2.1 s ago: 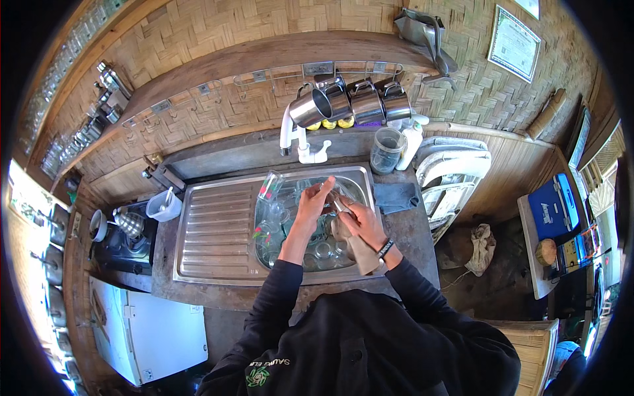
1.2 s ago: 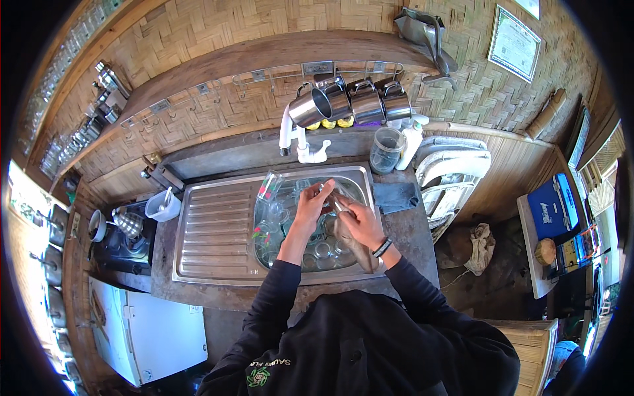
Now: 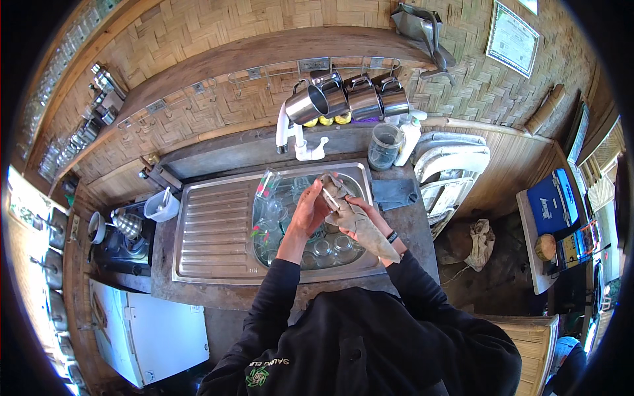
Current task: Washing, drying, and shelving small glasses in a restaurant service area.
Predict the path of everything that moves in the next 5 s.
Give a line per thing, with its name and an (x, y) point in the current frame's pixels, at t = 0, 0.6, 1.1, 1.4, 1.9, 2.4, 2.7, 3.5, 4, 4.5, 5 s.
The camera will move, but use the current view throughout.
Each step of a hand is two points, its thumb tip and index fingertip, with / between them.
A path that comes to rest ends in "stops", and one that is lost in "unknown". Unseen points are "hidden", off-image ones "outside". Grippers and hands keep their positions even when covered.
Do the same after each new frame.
beige drying cloth: (359, 226) (351, 237) (350, 241) (368, 224) (353, 241) (368, 236) (345, 244) (351, 246) (352, 250) (364, 232) (331, 198)
small clear glass: (331, 192) (333, 196) (332, 195) (334, 192) (335, 193) (339, 192) (333, 196) (336, 195) (333, 195) (307, 186) (321, 203)
left hand: (317, 180)/(335, 178) (321, 185)/(333, 188) (327, 182)/(331, 190) (324, 182)/(339, 184) (331, 183)/(333, 190) (321, 183)/(334, 187) (319, 184)/(334, 188) (329, 188)/(335, 193) (329, 187)/(339, 190) (318, 185)/(316, 178) (337, 209)/(334, 193)
right hand: (349, 198)/(332, 204) (346, 206)/(339, 208) (340, 211)/(340, 207) (355, 199)/(340, 204) (343, 212)/(343, 200) (346, 217)/(346, 199) (339, 212)/(336, 212) (345, 209)/(340, 204) (339, 215)/(340, 215) (366, 222)/(359, 208) (338, 221)/(330, 198)

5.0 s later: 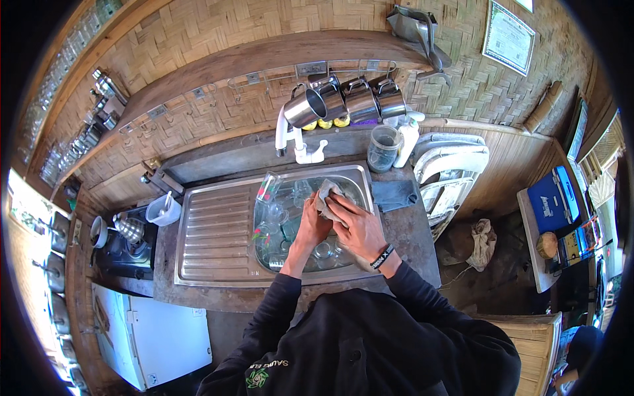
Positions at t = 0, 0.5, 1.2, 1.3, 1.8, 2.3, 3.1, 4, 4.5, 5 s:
beige drying cloth: (330, 200) (334, 202) (355, 238) (358, 237) (363, 247) (392, 234) (400, 214) stops
small clear glass: (321, 206) (323, 205) (329, 204) (331, 204) (325, 202) (331, 199) (354, 199) (394, 67) outside hidden
left hand: (337, 211)/(334, 196) (336, 214)/(332, 191) (337, 215)/(328, 193) (341, 216)/(331, 194) (333, 201)/(328, 195) (318, 189)/(331, 191) (354, 195)/(355, 190) (386, 75)/(371, 55) outside unknown
right hand: (337, 223)/(329, 200) (337, 216)/(330, 194) (350, 200)/(343, 199) (354, 200)/(346, 200) (358, 212)/(350, 213) (389, 215)/(389, 202) (352, 214)/(358, 188) (391, 85)/(399, 58) outside unknown

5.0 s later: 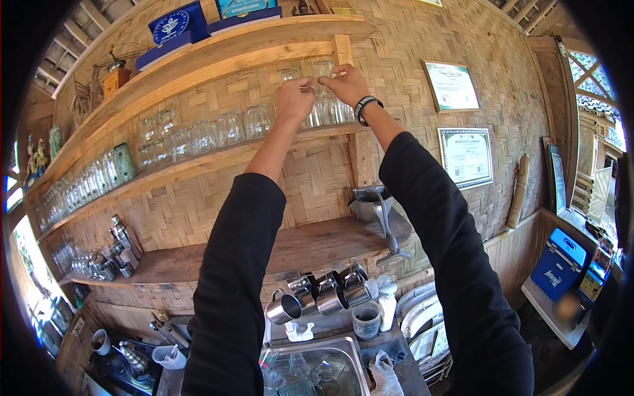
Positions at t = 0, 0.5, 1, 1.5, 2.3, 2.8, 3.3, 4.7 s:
small clear glass: (323, 75) (316, 73) (317, 78) (317, 79) (317, 79) (315, 79) (317, 88) hidden
left hand: (310, 88)/(311, 79) (309, 86)/(308, 79) (312, 91)/(312, 87) (312, 93)/(312, 91) (312, 92)/(313, 91) (311, 94)/(312, 93) (277, 128)/(281, 124) outside
right hand: (316, 81)/(335, 73) (309, 79)/(326, 71) (311, 83)/(327, 75) (310, 84)/(323, 82) (310, 86)/(326, 81) (308, 86)/(330, 80) (334, 94)/(339, 89) outside

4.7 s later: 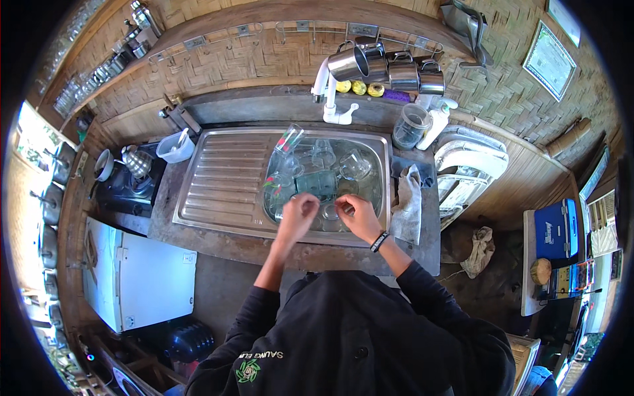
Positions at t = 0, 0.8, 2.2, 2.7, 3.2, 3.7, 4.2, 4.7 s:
beige drying cloth: (407, 206) (407, 206) (407, 206) (407, 206) (407, 206) (407, 206) (407, 197) (379, 187)
clear glass tumbler: hidden hidden (302, 205) (304, 197) (302, 169) (319, 166) (336, 156) (350, 163)
green-tinted textured glass jar: (315, 184) (307, 187) (349, 170) (348, 173) (346, 180) (348, 180) (355, 180) hidden
left hand: (314, 206)/(315, 202) (292, 194)/(290, 188) (301, 210)/(300, 197) (299, 195)/(299, 184) (300, 166)/(294, 161) (309, 164)/(309, 168) (325, 160)/(333, 165) (344, 171)/(347, 171)
right hand: (337, 209)/(337, 204) (315, 200)/(306, 177) (353, 186)/(353, 161) (353, 188)/(351, 164) (354, 193)/(350, 169) (353, 193)/(356, 170) (405, 193)/(415, 178) (382, 184)/(388, 172)

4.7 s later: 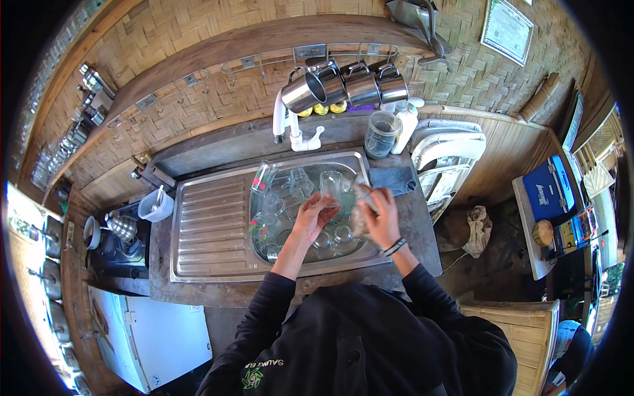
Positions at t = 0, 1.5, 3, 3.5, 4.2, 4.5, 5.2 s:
beige drying cloth: (363, 213) (341, 228) (363, 233) (337, 230) (344, 240) (335, 245) (338, 241)
left hand: (326, 197)/(328, 196) (325, 197)/(334, 192) (319, 180)/(327, 169) (321, 173)/(331, 185) (304, 167)/(326, 170) (315, 168)/(331, 177) (313, 170)/(327, 181)
right hand: (366, 203)/(369, 189) (341, 206)/(349, 200) (353, 205)/(339, 206) (338, 208)/(330, 189) (340, 203)/(331, 184) (333, 208)/(326, 186) (334, 212)/(326, 194)

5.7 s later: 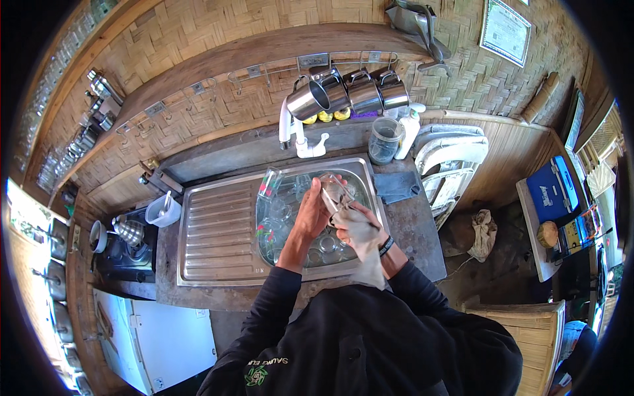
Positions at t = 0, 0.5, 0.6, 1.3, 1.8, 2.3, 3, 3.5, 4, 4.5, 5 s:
beige drying cloth: (363, 241) (340, 236) (342, 243) (341, 242) (361, 232) (337, 242) (345, 236) (366, 230) (346, 253) (326, 220) (330, 225)
clear glass tumbler: (333, 192) (331, 192) (334, 190) (331, 191) (331, 186) (331, 188) (333, 185) (329, 188) (313, 193) (316, 202) (321, 202)
left hand: (312, 178)/(336, 179) (330, 179)/(337, 189) (333, 179)/(342, 187) (326, 180)/(335, 186) (316, 180)/(339, 176) (325, 182)/(336, 187) (319, 183)/(333, 186) (321, 189)/(339, 184) (285, 186)/(314, 180) (300, 189)/(323, 193) (307, 191)/(323, 200)
right hand: (345, 208)/(331, 204) (340, 212)/(330, 193) (343, 213)/(337, 199) (338, 211)/(333, 207) (352, 196)/(338, 203) (338, 210)/(335, 208) (342, 205)/(332, 199) (357, 200)/(348, 208) (334, 222)/(327, 202) (330, 221)/(320, 202) (337, 199)/(330, 185)

